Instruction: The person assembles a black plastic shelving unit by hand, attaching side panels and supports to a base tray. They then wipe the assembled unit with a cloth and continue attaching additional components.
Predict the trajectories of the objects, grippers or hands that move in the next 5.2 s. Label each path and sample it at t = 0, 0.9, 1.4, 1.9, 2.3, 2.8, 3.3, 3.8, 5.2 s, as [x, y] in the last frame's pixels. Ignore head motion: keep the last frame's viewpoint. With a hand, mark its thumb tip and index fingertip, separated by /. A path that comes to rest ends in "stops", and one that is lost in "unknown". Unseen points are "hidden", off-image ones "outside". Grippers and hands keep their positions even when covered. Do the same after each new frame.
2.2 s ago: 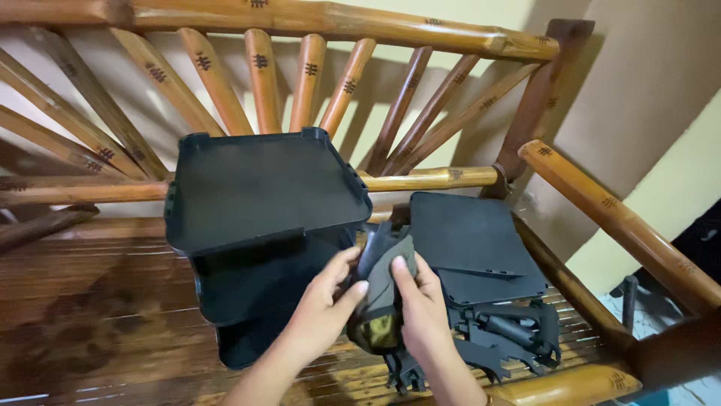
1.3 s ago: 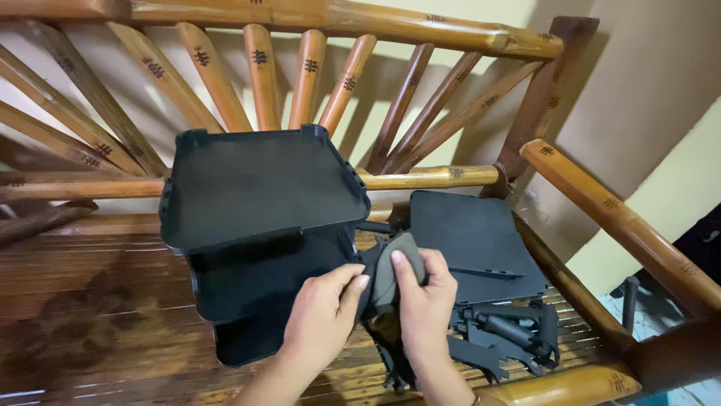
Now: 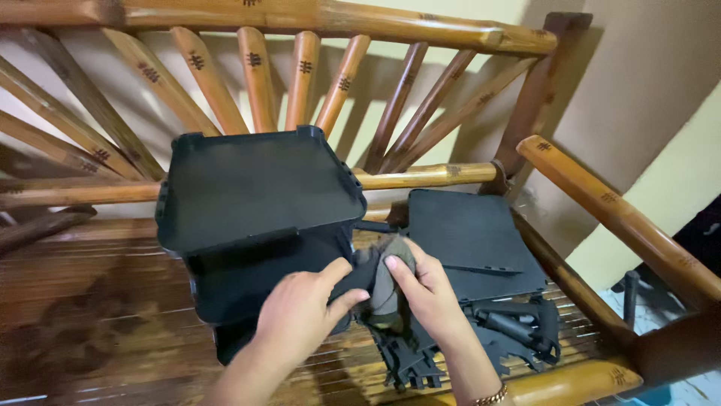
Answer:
gray and olive cloth: [389, 288] [362, 300] [358, 312] [376, 275] [374, 268] [388, 280] [392, 259] [388, 289] [343, 345]
black rounded corner post: [358, 274] [326, 250] [320, 279] [326, 254] [343, 258] [355, 270] [336, 250] [349, 247] [412, 229]
left hand: [365, 294]/[347, 271] [333, 247]/[331, 229] [324, 283]/[315, 288] [299, 250]/[305, 268] [339, 273]/[341, 274] [343, 275]/[343, 275] [294, 241]/[305, 254] [323, 244]/[333, 257] [102, 202]/[93, 193]
right hand: [395, 254]/[387, 249] [385, 252]/[369, 242] [352, 289]/[369, 295] [407, 246]/[387, 241] [386, 253]/[384, 251] [411, 241]/[398, 243] [418, 242]/[400, 235] [420, 234]/[398, 241] [380, 244]/[378, 232]

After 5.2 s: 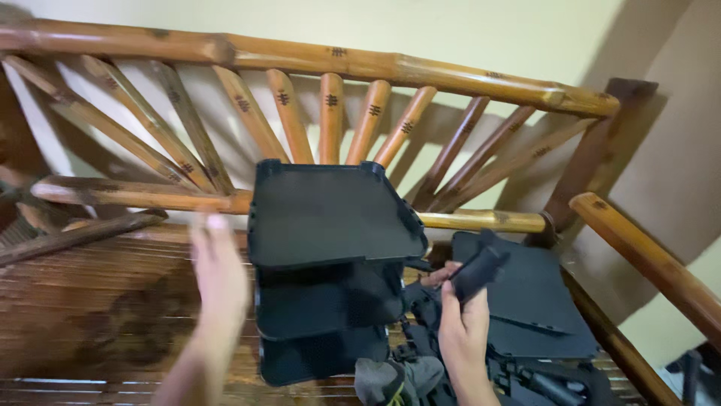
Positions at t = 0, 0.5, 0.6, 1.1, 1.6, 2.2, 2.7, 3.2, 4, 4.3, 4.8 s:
black plastic shelving unit: [330, 259] [336, 265] [339, 263] [323, 261] [313, 274] [304, 259] [295, 253] [302, 248] [316, 257] [316, 263] [312, 262]
black rounded corner post: [475, 271] [445, 222] [463, 240] [417, 252] [484, 269] [441, 238] [377, 202] [386, 198] [313, 198] [305, 195] [287, 209]
left hand: [217, 216]/[202, 205] [240, 238]/[244, 252] [212, 227]/[202, 227] [204, 213]/[237, 218] [225, 254]/[246, 260] [338, 264]/[314, 291] [326, 252]/[323, 241] [316, 247]/[310, 238] [341, 277]/[302, 264] [335, 282]/[296, 252] [320, 286]/[259, 233]
right hand: [442, 281]/[441, 269] [441, 234]/[433, 222] [449, 234]/[437, 228] [412, 256]/[402, 241] [475, 252]/[472, 251] [431, 252]/[436, 234] [384, 222]/[380, 188] [387, 223]/[383, 187] [320, 220]/[329, 191] [314, 214]/[321, 186] [299, 233]/[304, 198]

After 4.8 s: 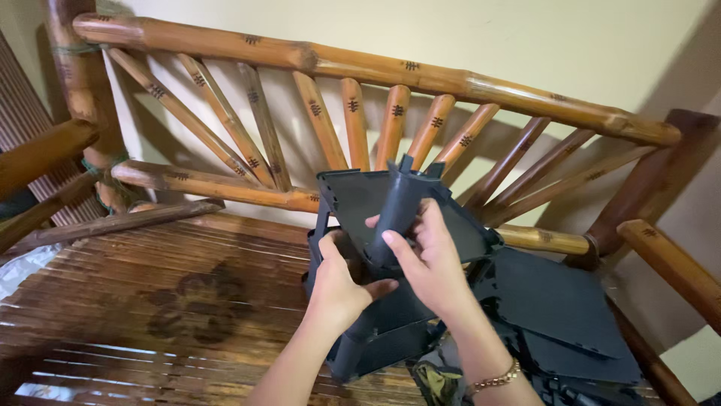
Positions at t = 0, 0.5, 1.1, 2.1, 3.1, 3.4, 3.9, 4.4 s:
black rounded corner post: [399, 212] [391, 222] [374, 205] [280, 167] stops
black flat support post: hidden hidden hidden hidden hidden hidden [489, 315] [522, 228]
left hand: [395, 284]/[340, 230] [397, 289]/[367, 242] [323, 230]/[342, 217] [287, 239]/[290, 235] [329, 310]/[307, 280] [404, 327]/[387, 303] [446, 320]/[436, 300] [453, 266]/[454, 248]
right hand: [389, 234]/[396, 203] [386, 183]/[379, 199] [361, 176]/[362, 199] [370, 37]/[403, 21] [540, 311]/[549, 299] [497, 339]/[512, 330] [501, 339]/[511, 328] [522, 257]/[514, 245]

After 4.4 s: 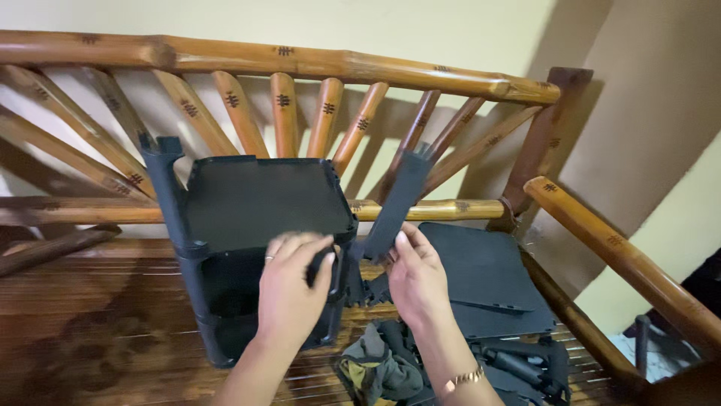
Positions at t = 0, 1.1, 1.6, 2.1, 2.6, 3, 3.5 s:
black plastic shelving unit: [265, 250] [221, 262] [222, 259] [220, 253] [225, 259] stops
black flat support post: [398, 205] [300, 209] [339, 187] [289, 190] [335, 185] [399, 258] [399, 259]
left hand: [328, 260]/[326, 240] [290, 259]/[293, 259] [233, 230]/[233, 214] [268, 246]/[267, 242] [266, 249]/[260, 235] [389, 303]/[387, 299] [395, 300]/[395, 298]
right hand: [401, 236]/[394, 224] [333, 244]/[348, 207] [351, 195]/[346, 173] [301, 190]/[291, 170] [345, 190]/[339, 170] [416, 271]/[411, 267] [420, 357]/[421, 346]

